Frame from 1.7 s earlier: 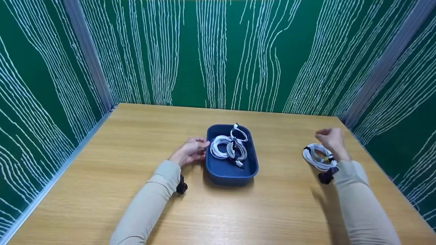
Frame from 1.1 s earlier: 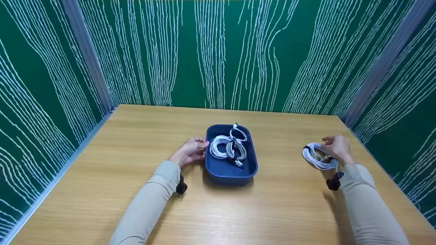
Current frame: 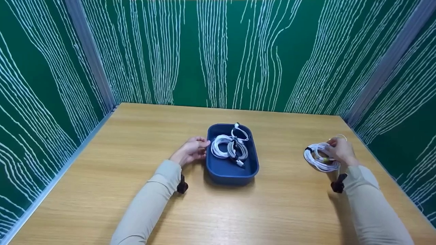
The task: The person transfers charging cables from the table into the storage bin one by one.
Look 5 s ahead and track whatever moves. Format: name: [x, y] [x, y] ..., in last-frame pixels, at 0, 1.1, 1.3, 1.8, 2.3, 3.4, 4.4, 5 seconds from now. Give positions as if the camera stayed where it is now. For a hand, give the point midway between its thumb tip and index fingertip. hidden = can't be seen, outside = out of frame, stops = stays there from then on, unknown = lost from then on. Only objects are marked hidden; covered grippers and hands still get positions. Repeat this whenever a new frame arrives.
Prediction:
small white cable coil with yellow tie: [323, 154] [323, 147] [322, 147] [314, 145] [306, 144] [292, 142] [277, 141] [266, 141]
right hand: [335, 144] [338, 143] [337, 143] [330, 142] [323, 140] [307, 138] [291, 138] [280, 137]

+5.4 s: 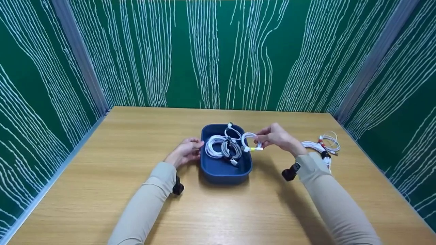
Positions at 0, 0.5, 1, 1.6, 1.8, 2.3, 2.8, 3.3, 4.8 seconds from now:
small white cable coil with yellow tie: [251, 142] [240, 148] [235, 154] [228, 169] stops
right hand: [263, 138] [252, 143] [247, 147] [263, 133] [286, 128] [321, 136] [332, 148] [333, 153] [327, 148]

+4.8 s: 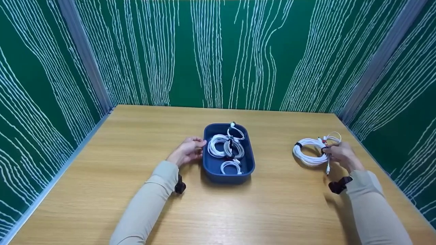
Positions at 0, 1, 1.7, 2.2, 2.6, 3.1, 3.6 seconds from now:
large white cable coil with black straps: [310, 152] [296, 145] [288, 140] [278, 138] [271, 136] [260, 135] [249, 135]
right hand: [331, 149] [317, 140] [308, 136] [299, 133] [291, 131] [281, 130] [270, 129]

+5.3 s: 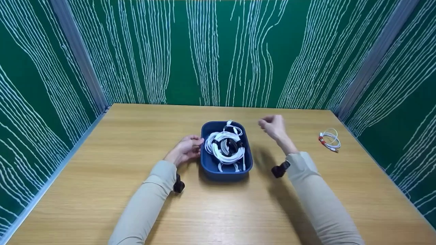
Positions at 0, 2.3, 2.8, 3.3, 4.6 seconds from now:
small white cable coil with red ties: [330, 141] [331, 146] [331, 149] [330, 150] hidden
right hand: [269, 120] [348, 144] [348, 149] [344, 148] unknown

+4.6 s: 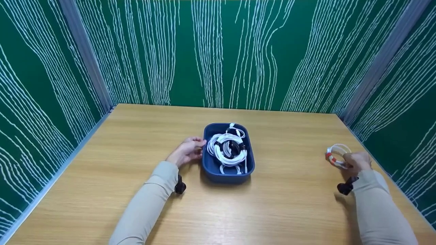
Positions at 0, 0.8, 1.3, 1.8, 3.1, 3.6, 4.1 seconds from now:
small white cable coil with red ties: hidden [333, 139] [328, 142] [324, 142] [295, 130] [279, 128] hidden

